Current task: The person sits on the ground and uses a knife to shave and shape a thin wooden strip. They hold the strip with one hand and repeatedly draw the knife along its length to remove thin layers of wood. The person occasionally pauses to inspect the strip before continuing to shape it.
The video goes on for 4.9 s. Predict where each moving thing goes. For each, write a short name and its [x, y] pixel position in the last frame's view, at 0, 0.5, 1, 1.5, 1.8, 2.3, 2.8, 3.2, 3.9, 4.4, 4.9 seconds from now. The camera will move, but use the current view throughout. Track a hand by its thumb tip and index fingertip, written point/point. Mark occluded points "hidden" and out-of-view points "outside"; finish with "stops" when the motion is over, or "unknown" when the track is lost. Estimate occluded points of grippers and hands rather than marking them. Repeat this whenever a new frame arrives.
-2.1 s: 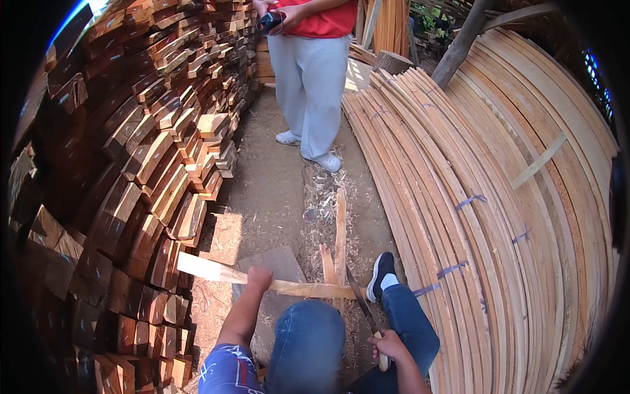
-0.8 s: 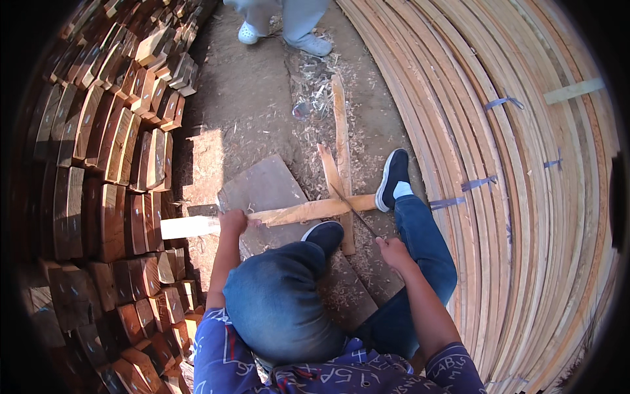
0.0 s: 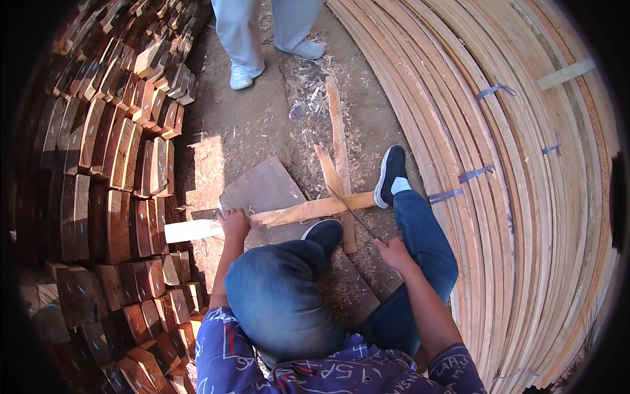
machete with a wooden handle: [364, 227] [365, 226] [364, 218] [364, 229] [370, 238] [366, 218] [367, 225] [364, 217] [365, 219] [367, 217] [383, 212]
left hand: [260, 223]/[241, 216] [257, 226]/[238, 213] [252, 230]/[239, 215] [251, 233]/[238, 217] [255, 226]/[244, 216] [242, 223]/[230, 205] [259, 220]/[257, 213] [261, 227]/[256, 216] [260, 231]/[246, 219] [259, 230]/[243, 230] [261, 230]/[245, 231]
right hand: [376, 240]/[385, 253] [379, 237]/[385, 251] [374, 238]/[378, 251] [371, 242]/[375, 253] [373, 251]/[375, 262] [374, 235]/[378, 247] [381, 249]/[385, 255] [381, 246]/[385, 252] [381, 238]/[387, 249] [384, 235]/[384, 244] [400, 224]/[390, 235]

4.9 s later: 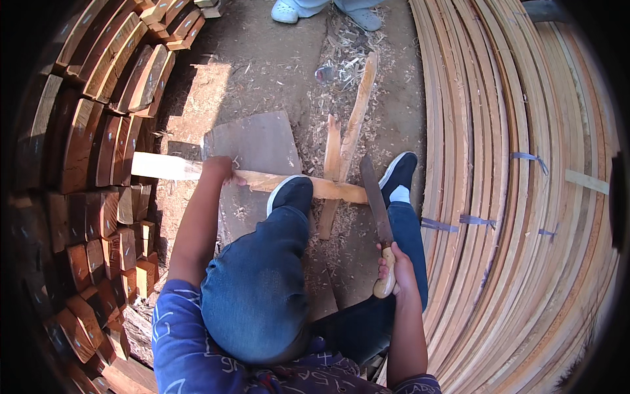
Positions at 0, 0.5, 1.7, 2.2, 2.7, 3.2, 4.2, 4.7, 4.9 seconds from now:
machete with a wooden handle: [381, 222] [396, 200] [399, 204] [380, 218] [401, 206] [372, 225] [373, 220] [381, 215] [381, 216]
right hand: [394, 241]/[379, 247] [401, 222]/[387, 228] [400, 225]/[385, 231] [397, 227]/[387, 239] [413, 223]/[399, 227] [388, 239]/[378, 251] [387, 234]/[378, 246] [398, 226]/[388, 239] [391, 228]/[382, 240]

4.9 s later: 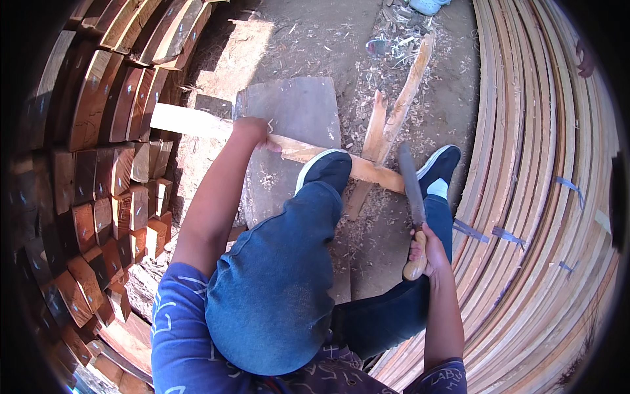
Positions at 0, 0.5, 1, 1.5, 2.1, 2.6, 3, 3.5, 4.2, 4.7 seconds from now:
long pale wooden strip with a wide end: [281, 145] [281, 147] [281, 146] [281, 146] [282, 145] [280, 145] [281, 148] [289, 148] [272, 142] [274, 131]
machete with a wooden handle: [416, 207] [405, 205] [445, 197] [421, 204] [439, 194] [410, 210] [405, 213] [445, 280] [408, 250] [404, 254]
left hand: [277, 153]/[256, 142] [274, 155]/[253, 141] [277, 154]/[255, 137] [277, 156]/[256, 137] [277, 156]/[256, 137] [276, 154]/[255, 135] [277, 155]/[255, 136] [274, 154]/[258, 137] [266, 150]/[256, 131] [249, 140]/[237, 121]
right hand: [424, 222]/[412, 233] [422, 223]/[411, 237] [459, 217]/[444, 224] [432, 214]/[420, 225] [443, 213]/[428, 221] [424, 227]/[414, 241] [418, 231]/[408, 244] [433, 315]/[425, 316] [389, 284]/[386, 289] [386, 287]/[383, 292]

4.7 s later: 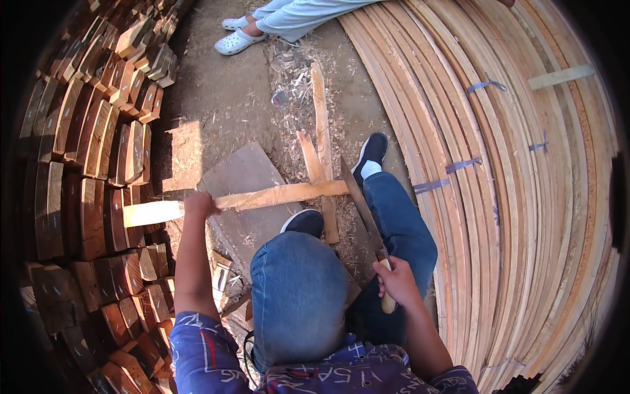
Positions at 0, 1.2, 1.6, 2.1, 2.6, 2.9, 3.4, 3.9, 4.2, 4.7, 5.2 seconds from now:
long pale wooden strip with a wide end: [236, 201] [232, 191] [235, 186] [234, 182] [235, 184] [235, 184] [237, 185] [234, 184] stops
machete with a wooden handle: [371, 230] [369, 217] [348, 207] [341, 198] [335, 213] [338, 215] [333, 210] [326, 199] [327, 203] [321, 195] [325, 199]
left hand: [221, 216]/[206, 206] [207, 196]/[199, 189] [206, 191]/[196, 181] [204, 183]/[198, 177] [216, 192]/[201, 184] [216, 191]/[196, 184] [214, 187]/[196, 184] [213, 189]/[194, 184] [213, 185]/[195, 181] stops
right hand: [374, 263]/[376, 270] [369, 241]/[371, 247] [354, 223]/[359, 230] [351, 220]/[356, 223] [346, 240]/[352, 239] [349, 241]/[354, 241] [340, 232]/[345, 235] [331, 225]/[337, 229] [331, 228]/[338, 230] [331, 224]/[335, 227] [329, 222]/[334, 225]

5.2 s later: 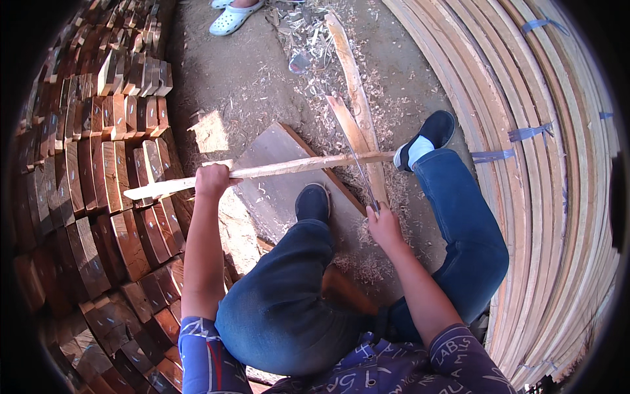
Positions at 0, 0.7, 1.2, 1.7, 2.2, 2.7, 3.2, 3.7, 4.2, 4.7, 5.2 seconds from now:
machete with a wooden handle: [363, 179] [349, 151] [338, 149] [347, 153] [368, 177] [362, 175] [365, 175] [384, 158] [396, 154] [368, 181] [393, 163]
right hand: [369, 207]/[376, 207] [358, 195]/[364, 193] [355, 201]/[363, 202] [364, 202]/[371, 207] [375, 206]/[381, 212] [370, 200]/[368, 217] [376, 195]/[372, 215] [395, 178]/[385, 199] [389, 185]/[381, 204] [376, 204]/[375, 222] [405, 175]/[401, 197]

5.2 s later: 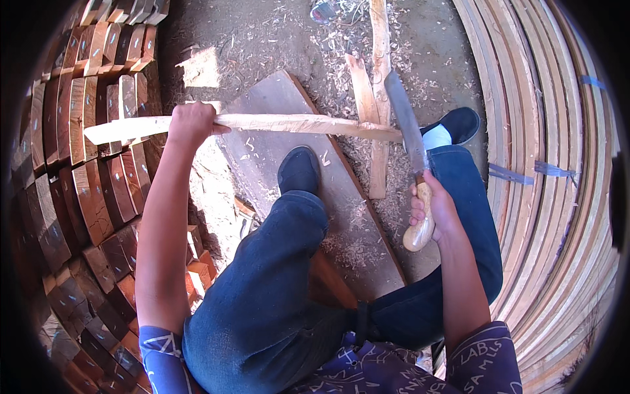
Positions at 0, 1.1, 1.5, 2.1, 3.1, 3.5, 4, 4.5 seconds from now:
long pale wooden strip with a wide end: [244, 121] [245, 117] [247, 118] [244, 123] [249, 139] [250, 135] [247, 134] [247, 130]
machete with a wooden handle: [416, 153] [425, 155] [393, 177] [412, 174] [391, 182] [376, 185] [384, 176] [416, 161]
left hand: [227, 132]/[203, 124] [224, 127]/[203, 117] [222, 125]/[202, 116] [222, 127]/[202, 123] [216, 146]/[203, 140] [221, 140]/[204, 135] [220, 140]/[201, 135] [224, 137]/[202, 130]
right hand: [426, 170]/[416, 193] [414, 183]/[401, 204] [401, 192]/[392, 218] [420, 189]/[405, 211] [396, 198]/[386, 221] [381, 206]/[370, 228] [392, 196]/[378, 219] [418, 186]/[394, 205]

